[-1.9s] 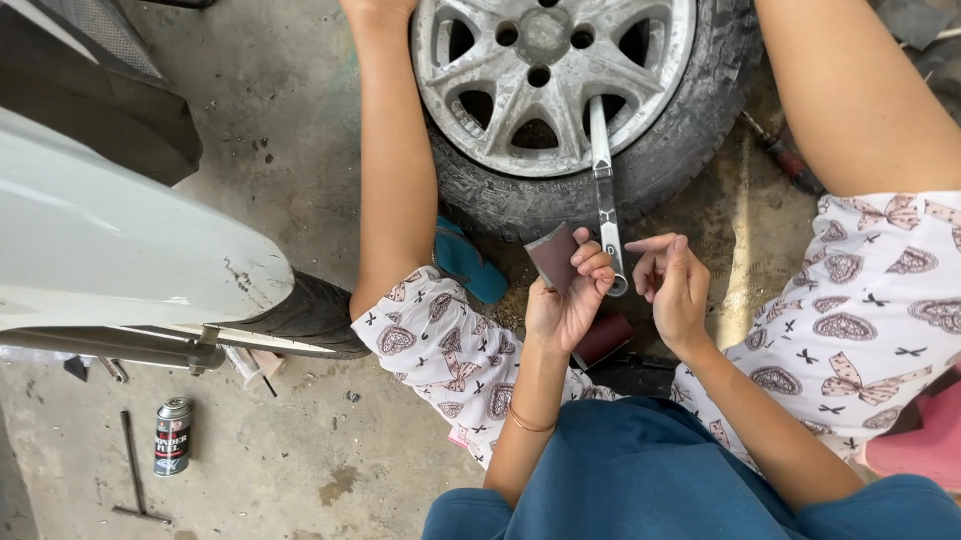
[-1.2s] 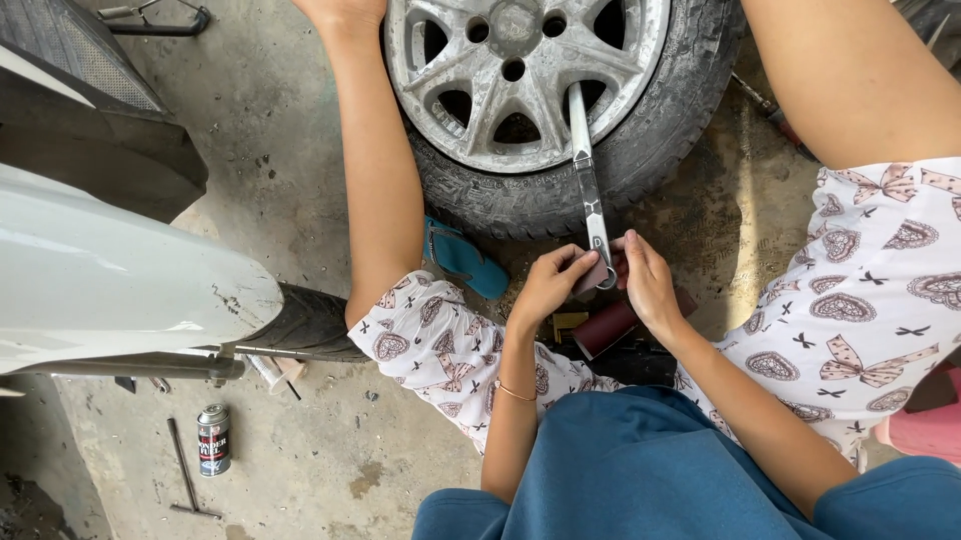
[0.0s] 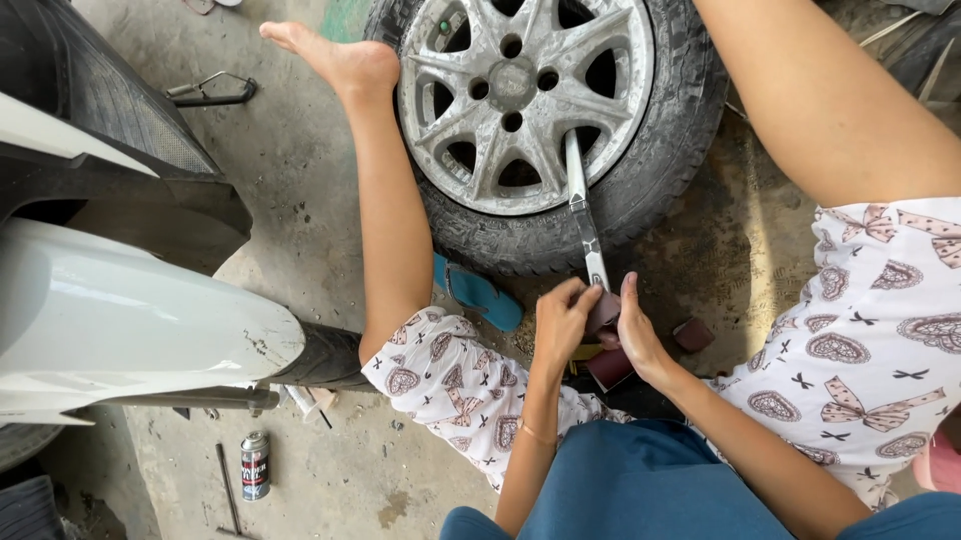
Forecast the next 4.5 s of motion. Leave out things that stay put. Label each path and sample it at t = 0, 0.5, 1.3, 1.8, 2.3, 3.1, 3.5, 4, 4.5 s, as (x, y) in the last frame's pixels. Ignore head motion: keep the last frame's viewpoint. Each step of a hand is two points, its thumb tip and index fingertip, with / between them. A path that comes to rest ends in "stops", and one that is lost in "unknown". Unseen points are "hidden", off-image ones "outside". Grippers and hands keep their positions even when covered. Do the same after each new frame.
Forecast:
folded maroon sandpaper piece: (604, 310) (606, 308) (603, 294) (608, 310) (603, 289) (608, 295) (608, 312) stops
right hand: (634, 281)/(600, 323) (632, 283)/(589, 305) (643, 281)/(592, 305) (638, 282)/(599, 291) (650, 274)/(601, 315) (647, 273)/(600, 320) (652, 278)/(607, 323) stops

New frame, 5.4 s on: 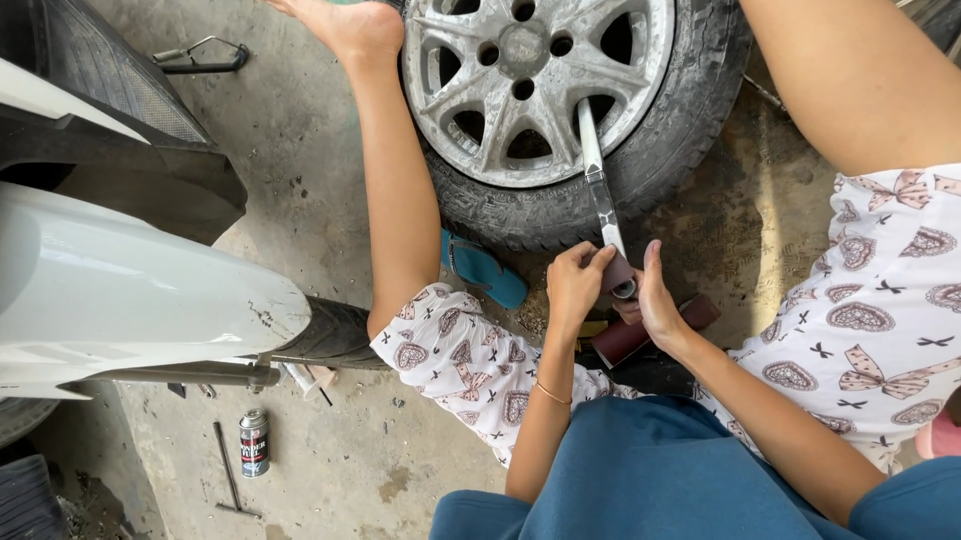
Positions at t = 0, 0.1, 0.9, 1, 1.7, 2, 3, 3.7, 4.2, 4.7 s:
folded maroon sandpaper piece: (616, 273) (619, 279) (616, 287) (615, 274) (615, 270) (613, 267) (623, 286) (554, 243) (644, 268) (660, 241)
left hand: (610, 249)/(605, 272) (608, 253)/(605, 279) (610, 262)/(607, 283) (604, 251)/(605, 273) (607, 249)/(605, 273) (605, 245)/(603, 268) (614, 263)/(611, 284) (536, 227)/(553, 252) (624, 278)/(629, 278) (560, 258)/(562, 260)
right hand: (657, 250)/(606, 294) (655, 248)/(608, 294) (654, 244)/(618, 293) (654, 243)/(618, 292) (651, 245)/(615, 291) (652, 239)/(608, 285) (650, 241)/(605, 258) (660, 240)/(640, 246) (671, 246)/(643, 247) (647, 212)/(658, 232)

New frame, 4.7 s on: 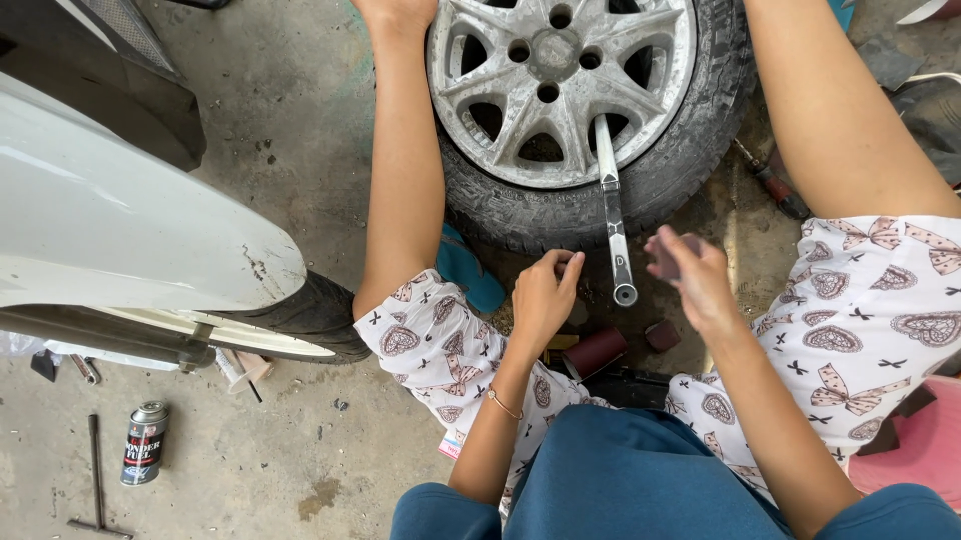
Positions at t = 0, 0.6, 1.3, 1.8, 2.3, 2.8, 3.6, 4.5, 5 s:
long metal knife with a round end: (613, 207) (614, 206) (667, 273) (791, 265) (774, 235) (686, 284) (696, 213) (684, 279) (658, 364)
folded maroon sandpaper piece: (670, 255) (628, 271) (705, 355) (835, 234) outside (674, 220) (742, 196) (738, 287) (714, 392)
left hand: (580, 256)/(575, 261) (620, 237)/(611, 228) (656, 295)/(648, 294) (845, 375)/(864, 264) (831, 306)/(785, 289) (684, 286)/(671, 257) (667, 191)/(698, 214) (654, 265)/(682, 281) (638, 338)/(661, 342)
right hand: (663, 226)/(668, 246) (616, 249)/(625, 271) (675, 336)/(689, 358) (898, 183)/(954, 151) outside (636, 248)/(684, 218) (734, 162)/(742, 184) (716, 273)/(742, 219) (685, 378)/(712, 330)

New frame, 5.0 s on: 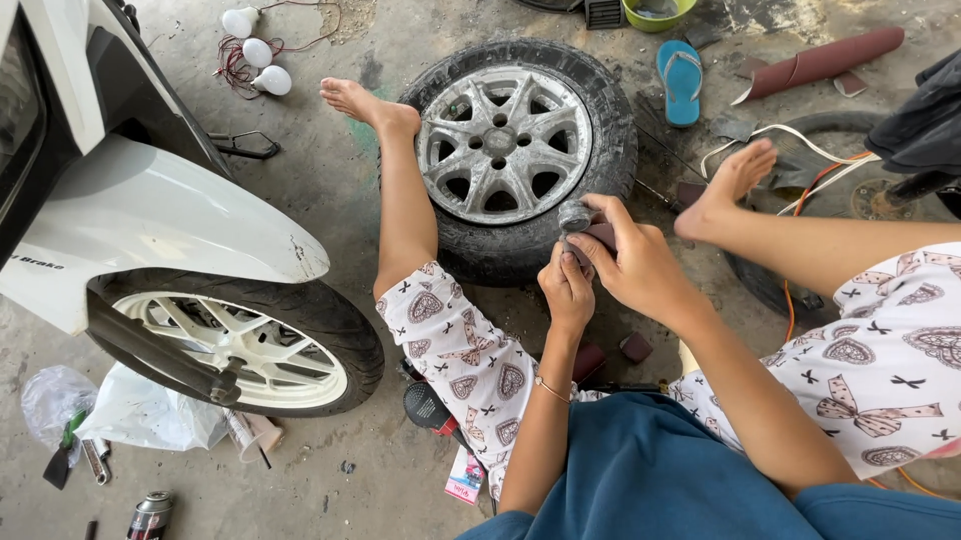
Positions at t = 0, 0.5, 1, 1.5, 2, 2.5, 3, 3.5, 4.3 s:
long metal knife with a round end: (574, 261) (577, 292) (582, 274) (589, 263) (566, 264) (579, 265) (596, 229) (587, 173) (535, 170)
folded maroon sandpaper piece: (596, 243) (604, 286) (608, 268) (617, 257) (592, 255) (608, 250) (622, 212) (609, 151) (530, 138)
left hand: (560, 252)/(584, 266) (566, 291)/(587, 279) (571, 272)/(591, 288) (581, 263)/(597, 281) (560, 265)/(580, 255) (569, 268)/(585, 265) (580, 231)/(601, 245) (572, 182)/(592, 203) (522, 163)/(543, 179)
right hand: (575, 236)/(581, 201) (583, 281)/(590, 245) (583, 263)/(593, 228) (590, 251)/(602, 216) (563, 251)/(570, 216) (579, 248)/(584, 216) (599, 200)/(611, 170) (588, 141)/(600, 112) (517, 131)/(527, 100)

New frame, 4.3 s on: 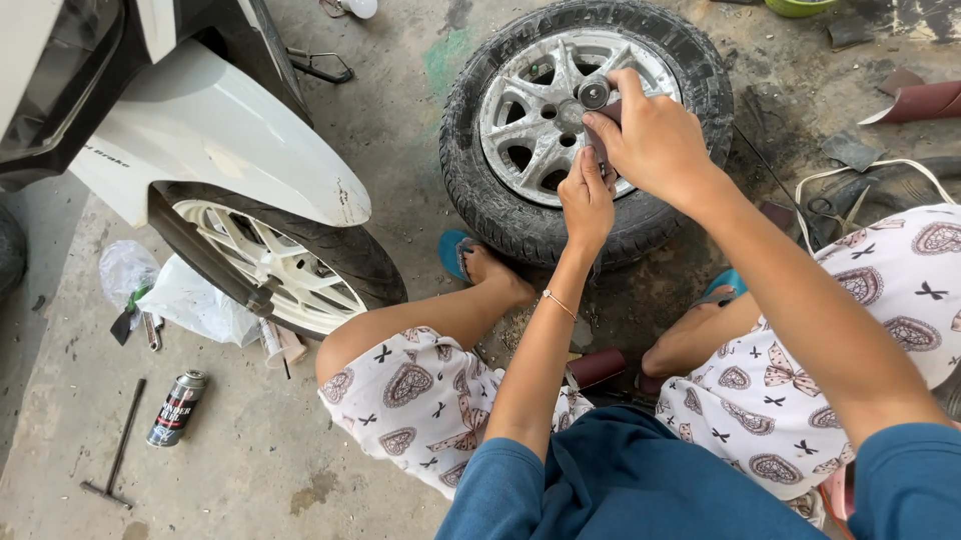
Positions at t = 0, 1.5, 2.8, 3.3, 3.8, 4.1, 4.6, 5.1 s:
long metal knife with a round end: (601, 165) (615, 219) (628, 214) (619, 218) (623, 216) (633, 216) (640, 220) (651, 218)
folded maroon sandpaper piece: (604, 129) (627, 187) (643, 170) (620, 197) (634, 185) (655, 170) (672, 174) (654, 193)
left hand: (588, 153)/(607, 175) (599, 205)/(623, 233) (615, 204)/(639, 223) (604, 213)/(630, 232) (610, 209)/(635, 227) (619, 211)/(644, 230) (633, 215)/(651, 231) (644, 217)/(660, 235)
right hand: (591, 120)/(611, 86) (612, 179)/(629, 158) (637, 179)/(650, 185) (632, 186)/(639, 202) (645, 179)/(659, 200) (654, 176)/(669, 201) (663, 185)/(687, 208) (654, 189)/(679, 205)

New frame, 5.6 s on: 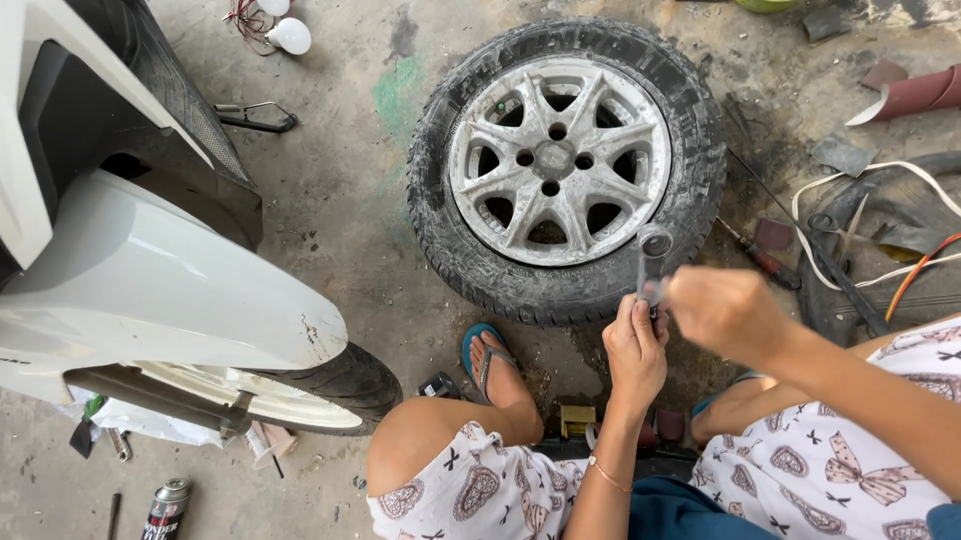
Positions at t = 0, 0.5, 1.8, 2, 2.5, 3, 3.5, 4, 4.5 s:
long metal knife with a round end: (649, 305) (647, 224) (620, 242) stops
folded maroon sandpaper piece: (656, 291) (739, 248) (724, 250) (710, 239) (676, 228) (643, 211) (637, 230) (638, 215) (639, 217)
left hand: (639, 305)/(662, 318) (638, 226)/(659, 242) (646, 258)/(611, 233) (634, 259)/(614, 245) (633, 261)/(618, 242) (631, 259)/(616, 239) stops
right hand: (661, 288)/(694, 310) (725, 236)/(751, 237) (707, 239)/(726, 240) (701, 227)/(716, 233) (657, 221)/(675, 225) (635, 209)/(645, 219) (636, 217)/(645, 231) (637, 206)/(645, 224) (635, 208)/(646, 225)

